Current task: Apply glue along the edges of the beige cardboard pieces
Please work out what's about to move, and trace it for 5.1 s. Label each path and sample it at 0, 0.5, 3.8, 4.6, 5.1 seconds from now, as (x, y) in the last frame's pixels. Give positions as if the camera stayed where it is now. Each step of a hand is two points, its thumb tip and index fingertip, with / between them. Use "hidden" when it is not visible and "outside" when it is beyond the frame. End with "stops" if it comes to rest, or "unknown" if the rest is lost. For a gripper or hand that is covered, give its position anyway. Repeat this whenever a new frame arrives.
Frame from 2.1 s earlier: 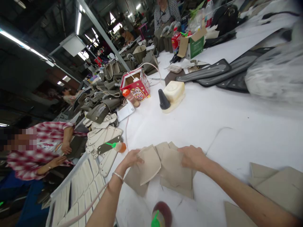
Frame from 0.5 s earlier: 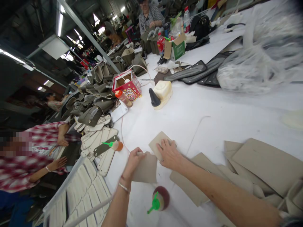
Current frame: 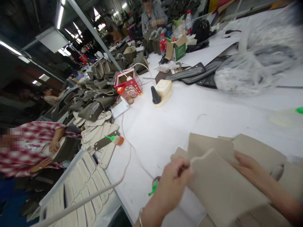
beige cardboard piece: (211, 146) (262, 157) hidden hidden hidden
beige cardboard piece: (225, 186) (252, 191) hidden hidden hidden
left hand: (193, 171)/(191, 175) (145, 171)/(145, 167) outside unknown
right hand: (219, 154)/(212, 156) (209, 225)/(196, 207) unknown

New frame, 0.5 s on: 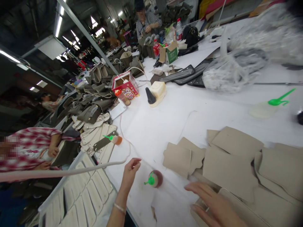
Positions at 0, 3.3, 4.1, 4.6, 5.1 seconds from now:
left hand: (141, 165)/(141, 162) outside unknown

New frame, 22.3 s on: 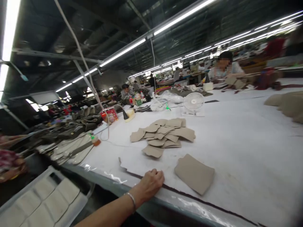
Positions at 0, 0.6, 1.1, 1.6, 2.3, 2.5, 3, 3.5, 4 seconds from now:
glue bottle with green nozzle: hidden hidden outside (295, 203) (274, 188) (265, 187) (259, 185) (260, 184) (263, 192)
beige cardboard piece with tab: (195, 173) (195, 173) (197, 173) (198, 171) (198, 166) stops
left hand: (156, 181)/(162, 178) (163, 196)/(165, 186) (208, 195)/(207, 180) (210, 194)/(208, 182) (208, 173)/(216, 175) (208, 174)/(217, 177) stops

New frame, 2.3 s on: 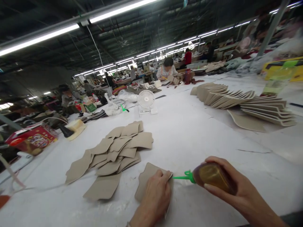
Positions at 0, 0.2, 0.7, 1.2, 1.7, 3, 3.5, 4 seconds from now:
glue bottle with green nozzle: (213, 177) (208, 179) (204, 182) (205, 179) (208, 186) (209, 210) (211, 194) (210, 212)
right hand: (206, 182)/(207, 163) (201, 184)/(202, 164) (196, 186)/(194, 171) (199, 185)/(198, 170) (201, 187)/(199, 172) (204, 210)/(201, 188) (207, 205)/(204, 184) (206, 212)/(202, 188)

